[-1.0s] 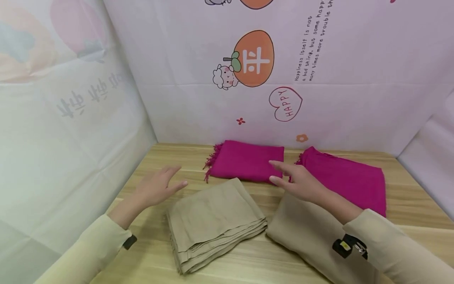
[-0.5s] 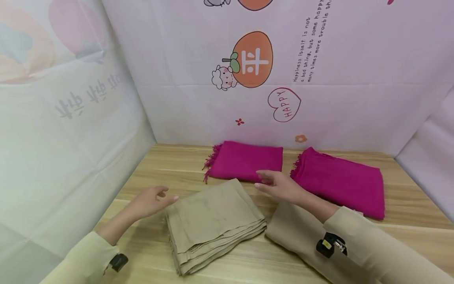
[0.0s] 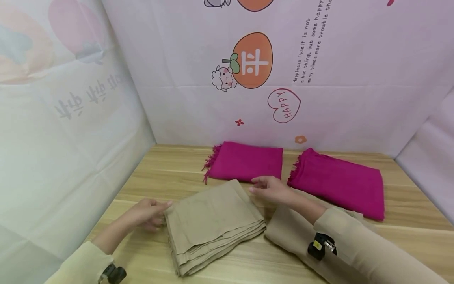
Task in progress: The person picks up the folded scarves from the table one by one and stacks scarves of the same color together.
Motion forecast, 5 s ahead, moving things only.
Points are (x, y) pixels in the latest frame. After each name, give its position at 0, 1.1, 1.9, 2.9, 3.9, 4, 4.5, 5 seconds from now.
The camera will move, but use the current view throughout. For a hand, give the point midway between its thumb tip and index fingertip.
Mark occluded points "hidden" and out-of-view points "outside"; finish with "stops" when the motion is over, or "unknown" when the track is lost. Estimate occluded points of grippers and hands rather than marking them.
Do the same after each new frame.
left hand: (172, 206) (174, 214) (175, 214) (178, 213) (178, 210) (177, 209) (177, 201) (176, 192)
right hand: (255, 185) (250, 196) (249, 200) (249, 205) (252, 206) (253, 206) (252, 207) (247, 207)

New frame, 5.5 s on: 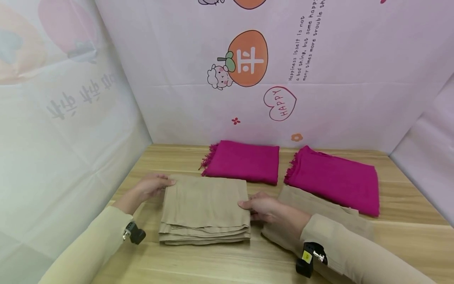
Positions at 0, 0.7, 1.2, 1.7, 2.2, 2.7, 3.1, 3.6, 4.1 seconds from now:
left hand: (179, 182) (182, 179) (184, 184) (184, 183) (181, 181) (178, 174) (185, 168) (209, 168) (240, 178)
right hand: (242, 205) (244, 208) (244, 209) (244, 210) (251, 206) (265, 196) (278, 190) (300, 189) (333, 201)

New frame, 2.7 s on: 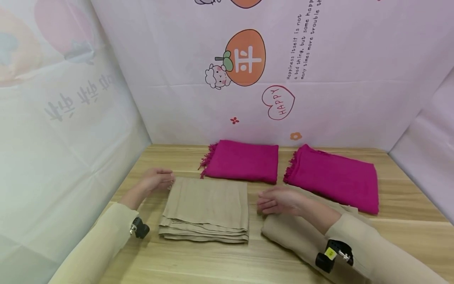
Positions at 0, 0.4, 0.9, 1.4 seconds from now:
left hand: (177, 174) (184, 168) (208, 168) (239, 177)
right hand: (264, 195) (277, 189) (299, 188) (332, 199)

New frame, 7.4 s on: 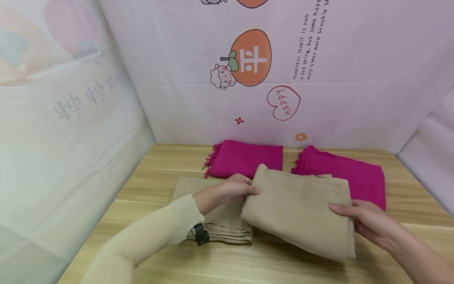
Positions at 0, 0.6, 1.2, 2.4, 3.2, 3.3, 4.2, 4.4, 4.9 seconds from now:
smooth beige folded scarf: (300, 210) (277, 201) (251, 195) (212, 194) (206, 201) (207, 202) (207, 205) stops
left hand: (265, 193) (245, 186) (222, 184) (188, 184) (181, 192) (181, 192) (183, 197) stops

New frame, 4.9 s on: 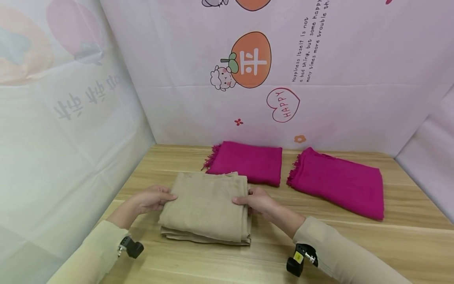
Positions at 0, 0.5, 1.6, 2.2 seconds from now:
left hand: (183, 198) (181, 197) (177, 181) (207, 159)
right hand: (240, 199) (243, 199) (255, 194) (278, 180)

